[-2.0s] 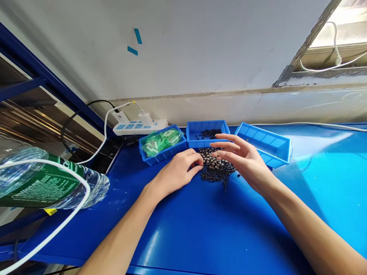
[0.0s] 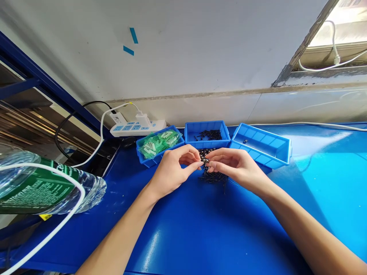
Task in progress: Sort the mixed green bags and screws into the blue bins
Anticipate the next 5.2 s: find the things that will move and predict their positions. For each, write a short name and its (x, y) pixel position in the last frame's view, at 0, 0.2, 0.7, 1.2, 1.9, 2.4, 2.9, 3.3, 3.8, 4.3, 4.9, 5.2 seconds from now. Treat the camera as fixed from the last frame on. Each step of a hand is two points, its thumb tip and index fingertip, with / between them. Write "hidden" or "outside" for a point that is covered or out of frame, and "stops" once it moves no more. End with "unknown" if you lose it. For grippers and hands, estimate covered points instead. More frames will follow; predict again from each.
small black screw: hidden hidden hidden hidden hidden hidden hidden (202, 166) (205, 165) (211, 160) hidden hidden
left hand: (205, 163)/(201, 164) (206, 164)/(201, 164) (201, 177)/(201, 180) (198, 175)/(199, 179) (201, 164)/(198, 158) (207, 166)/(203, 163) (198, 175)/(198, 177) (201, 169)/(200, 171) (206, 167)/(199, 161) (201, 167)/(200, 170) (196, 172)/(196, 176) (199, 164)/(198, 167)
right hand: (206, 166)/(204, 161) (207, 167)/(205, 165) (216, 154)/(216, 126) (216, 155)/(210, 136) (207, 167)/(203, 161) (206, 172)/(205, 167) (215, 156)/(211, 137) (213, 159)/(209, 151) (206, 170)/(200, 168) (212, 162)/(208, 156) (214, 157)/(209, 143) (207, 166)/(204, 163)

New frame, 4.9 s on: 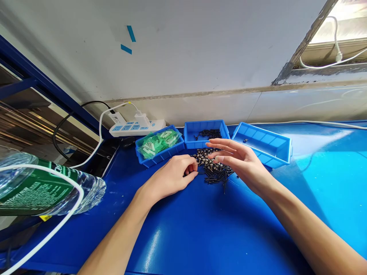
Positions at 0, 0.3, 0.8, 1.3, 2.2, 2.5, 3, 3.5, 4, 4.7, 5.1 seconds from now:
small black screw: hidden hidden hidden hidden hidden hidden (206, 171) (204, 164) (208, 162) (213, 159) hidden
left hand: (195, 172)/(196, 176) (199, 164)/(198, 168) (203, 168)/(202, 171) (200, 175)/(201, 179) (204, 174)/(205, 177) (203, 173)/(203, 176) (204, 172)/(207, 175) (204, 166)/(204, 167) (207, 164)/(199, 158) (206, 170)/(204, 172) (204, 177)/(204, 178)
right hand: (214, 157)/(208, 143) (207, 166)/(204, 163) (206, 170)/(202, 167) (216, 153)/(213, 136) (218, 152)/(213, 144) (217, 152)/(213, 145) (214, 155)/(212, 149) (212, 157)/(210, 156) (208, 165)/(206, 164) (213, 160)/(210, 155) (219, 150)/(216, 135)

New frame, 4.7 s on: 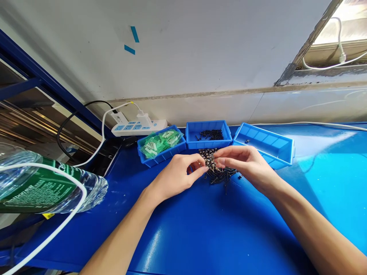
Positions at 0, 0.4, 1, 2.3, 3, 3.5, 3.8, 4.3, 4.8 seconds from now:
small black screw: hidden hidden hidden hidden hidden (206, 163) (207, 166) (220, 151) hidden
left hand: (208, 170)/(206, 172) (205, 178)/(206, 178) (203, 175)/(201, 177) (211, 171)/(203, 164) (203, 175)/(201, 179) (207, 166)/(203, 162) (208, 168)/(203, 163) (207, 169)/(206, 171) (206, 176)/(208, 176)
right hand: (215, 160)/(212, 155) (221, 150)/(217, 135) (221, 151)/(217, 141) (210, 172)/(207, 168) (218, 152)/(215, 140) (209, 170)/(204, 165) (207, 172)/(204, 167) (220, 150)/(214, 147) (223, 148)/(217, 139)

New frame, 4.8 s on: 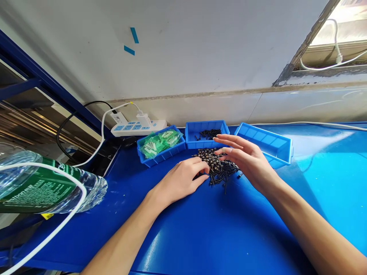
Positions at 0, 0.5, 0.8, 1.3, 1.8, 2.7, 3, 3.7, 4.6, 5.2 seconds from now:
small black screw: hidden hidden hidden hidden hidden hidden (208, 162) (208, 163) (236, 151) (254, 143)
small black screw: hidden hidden hidden hidden hidden hidden hidden hidden (209, 172) (211, 163)
left hand: (205, 176)/(208, 176) (206, 175)/(207, 177) (204, 166)/(204, 169) (206, 163)/(202, 157) (208, 175)/(215, 171) (205, 167)/(206, 171) (206, 162)/(207, 166) (209, 163)/(205, 163) (206, 173)/(208, 173) (212, 165)/(201, 158)
right hand: (223, 148)/(216, 138) (222, 148)/(217, 140) (216, 153)/(213, 148) (208, 168)/(205, 163) (218, 153)/(217, 130) (218, 152)/(215, 140) (217, 154)/(214, 145) (208, 172)/(206, 165) (234, 147)/(226, 147) (211, 166)/(210, 165)

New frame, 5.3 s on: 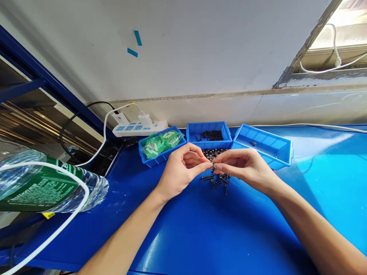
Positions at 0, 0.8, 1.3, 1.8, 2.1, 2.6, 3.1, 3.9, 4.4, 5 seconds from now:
small black screw: hidden (207, 177) (203, 163) (211, 166) (214, 166) (221, 163) hidden hidden hidden hidden
left hand: (215, 166)/(203, 159) (202, 177)/(205, 179) (202, 164)/(203, 168) (211, 168)/(202, 162) (215, 170)/(205, 164) (210, 177)/(207, 177) (207, 183)/(209, 182) (205, 164)/(206, 168) (207, 169)/(207, 172) (210, 171)/(211, 176)
right hand: (213, 167)/(212, 167) (234, 147)/(229, 151) (219, 161)/(215, 160) (215, 171)/(212, 168) (215, 171)/(211, 169) (218, 168)/(219, 165) (221, 153)/(219, 131) (216, 168)/(213, 168) (213, 173)/(212, 170) (213, 178)/(213, 174)

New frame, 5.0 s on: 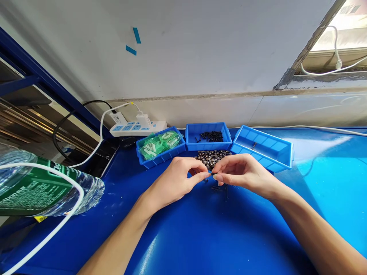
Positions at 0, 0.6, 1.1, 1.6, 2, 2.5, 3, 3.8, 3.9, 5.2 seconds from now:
small black screw: hidden (204, 179) (207, 167) (215, 157) hidden hidden hidden hidden hidden hidden
small black screw: hidden hidden hidden hidden hidden hidden (217, 184) (208, 159) (210, 162) (216, 143)
left hand: (209, 174)/(210, 179) (200, 177)/(200, 182) (204, 166)/(201, 162) (205, 181)/(204, 175) (201, 178)/(202, 182) (212, 180)/(212, 186) (214, 186)/(217, 186) (206, 160)/(207, 160) (208, 161)/(208, 160) (209, 192)/(207, 180)
right hand: (213, 182)/(212, 177) (224, 151)/(220, 140) (212, 172)/(209, 166) (215, 160)/(212, 150) (219, 154)/(218, 138) (225, 150)/(224, 140) (227, 149)/(224, 141) (214, 164)/(212, 159) (213, 166)/(211, 161) (219, 150)/(218, 140)

